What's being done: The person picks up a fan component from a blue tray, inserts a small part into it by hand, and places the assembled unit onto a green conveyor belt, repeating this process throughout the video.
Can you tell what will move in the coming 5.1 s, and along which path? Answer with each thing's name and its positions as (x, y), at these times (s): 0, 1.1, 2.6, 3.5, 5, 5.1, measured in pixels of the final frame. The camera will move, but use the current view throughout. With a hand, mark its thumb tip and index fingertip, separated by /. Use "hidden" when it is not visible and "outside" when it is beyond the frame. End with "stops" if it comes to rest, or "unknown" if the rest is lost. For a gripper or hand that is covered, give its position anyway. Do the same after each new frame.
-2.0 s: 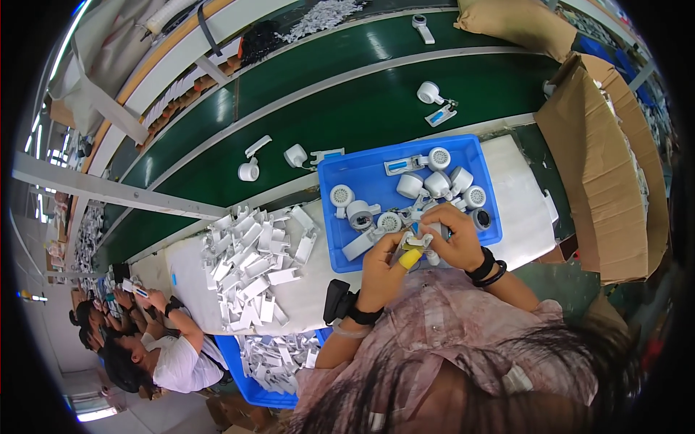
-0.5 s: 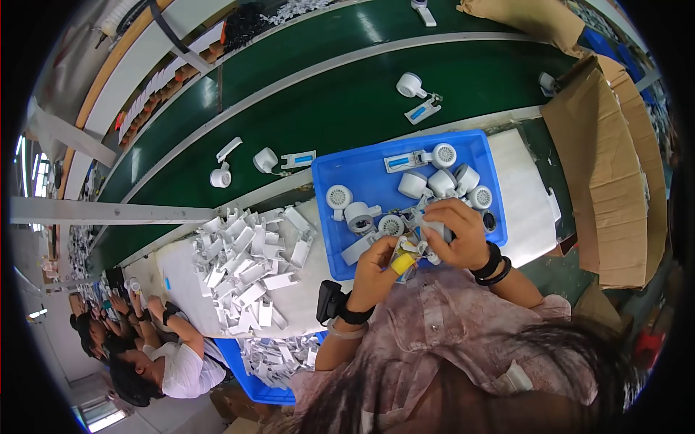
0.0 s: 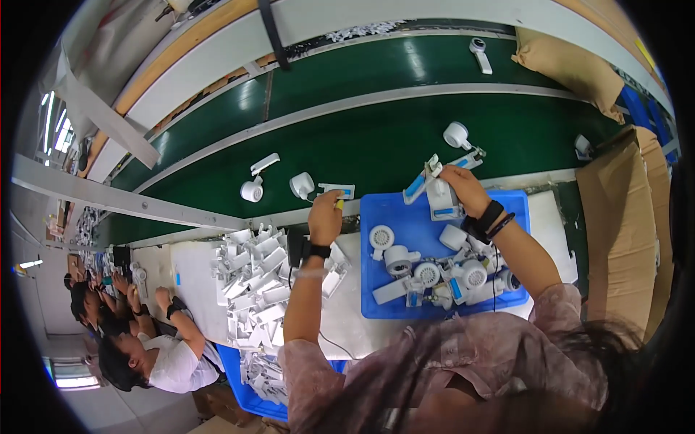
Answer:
white handheld fan with open handle and blue battery: (432, 189) (443, 320) stops
white handheld fan with open handle and blue battery: (316, 189) (377, 226) (489, 335) (499, 347) stops
left hand: (336, 206)/(337, 192) (345, 212)/(337, 192) (451, 300)/(459, 286) (461, 318)/(468, 298) (468, 319)/(471, 299) (467, 318)/(469, 298)
right hand: (439, 169)/(431, 177) (427, 257)/(425, 225) (481, 301)/(486, 299) (481, 315)/(484, 316) stops

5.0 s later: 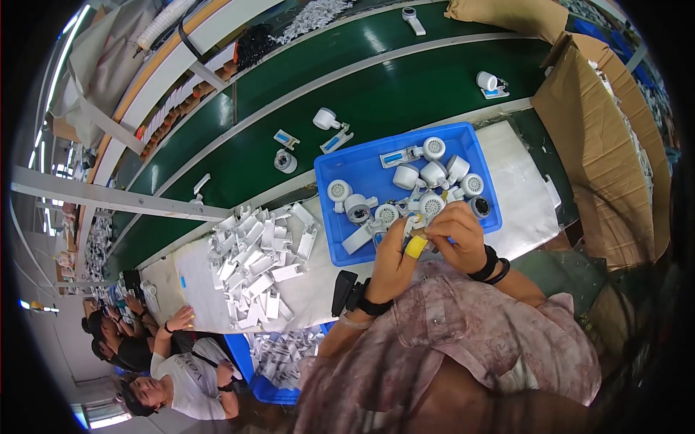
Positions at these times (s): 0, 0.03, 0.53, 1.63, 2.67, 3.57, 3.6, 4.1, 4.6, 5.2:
white handheld fan with open handle and blue battery: (419, 231) (420, 231) (418, 232) (424, 223) (423, 227) (402, 199) (400, 189) (379, 113) (340, 113) (340, 113)
white handheld fan with open handle and blue battery: (330, 128) (330, 128) (330, 128) (330, 128) (330, 128) (330, 128) (330, 128) (272, 148) (263, 150) (364, 211)
left hand: (419, 240)/(418, 221) (419, 239)/(418, 221) (414, 238)/(414, 224) (415, 242)/(409, 227) (413, 246)/(408, 233) (355, 212)/(362, 204) (342, 206)/(348, 198) (296, 173)/(285, 161) (277, 161)/(276, 154) (376, 219)/(385, 204)
right hand: (430, 236)/(430, 231) (430, 236)/(430, 232) (427, 238)/(427, 233) (427, 224)/(435, 201) (425, 227)/(435, 204) (415, 180)/(409, 184) (413, 171)/(407, 175) (388, 104)/(388, 111) (388, 125)/(385, 128) (400, 208)/(395, 204)

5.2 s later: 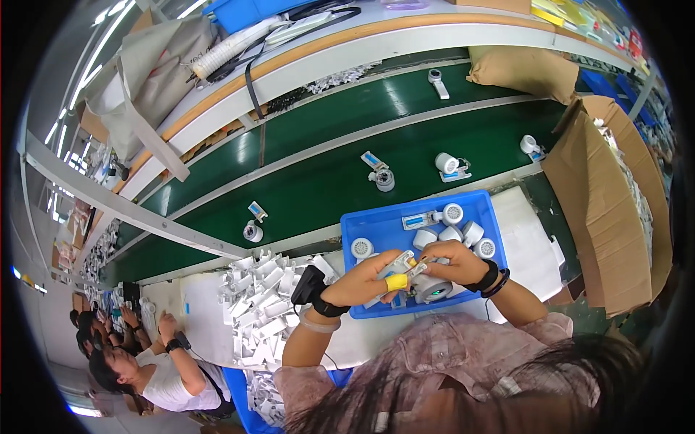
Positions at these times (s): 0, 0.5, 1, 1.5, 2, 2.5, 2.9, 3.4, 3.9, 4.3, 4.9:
white handheld fan with open handle and blue battery: (415, 278) (468, 333) (459, 308) (462, 312) (459, 309) (459, 309) (458, 308) (457, 307) (457, 307) (456, 306) (468, 310)
left hand: (405, 280)/(413, 266) (406, 290)/(414, 263) (425, 282)/(430, 273) (430, 292)/(431, 274) (431, 300)/(432, 276) (434, 306)/(437, 280) (436, 304)/(439, 284) (438, 304)/(436, 280) (438, 306)/(438, 284) (437, 300)/(438, 282) (435, 298)/(438, 282)
right hand: (425, 270)/(420, 266) (447, 292)/(443, 296) (452, 281)/(456, 276) (450, 288)/(449, 284) (449, 293)/(450, 290) stops

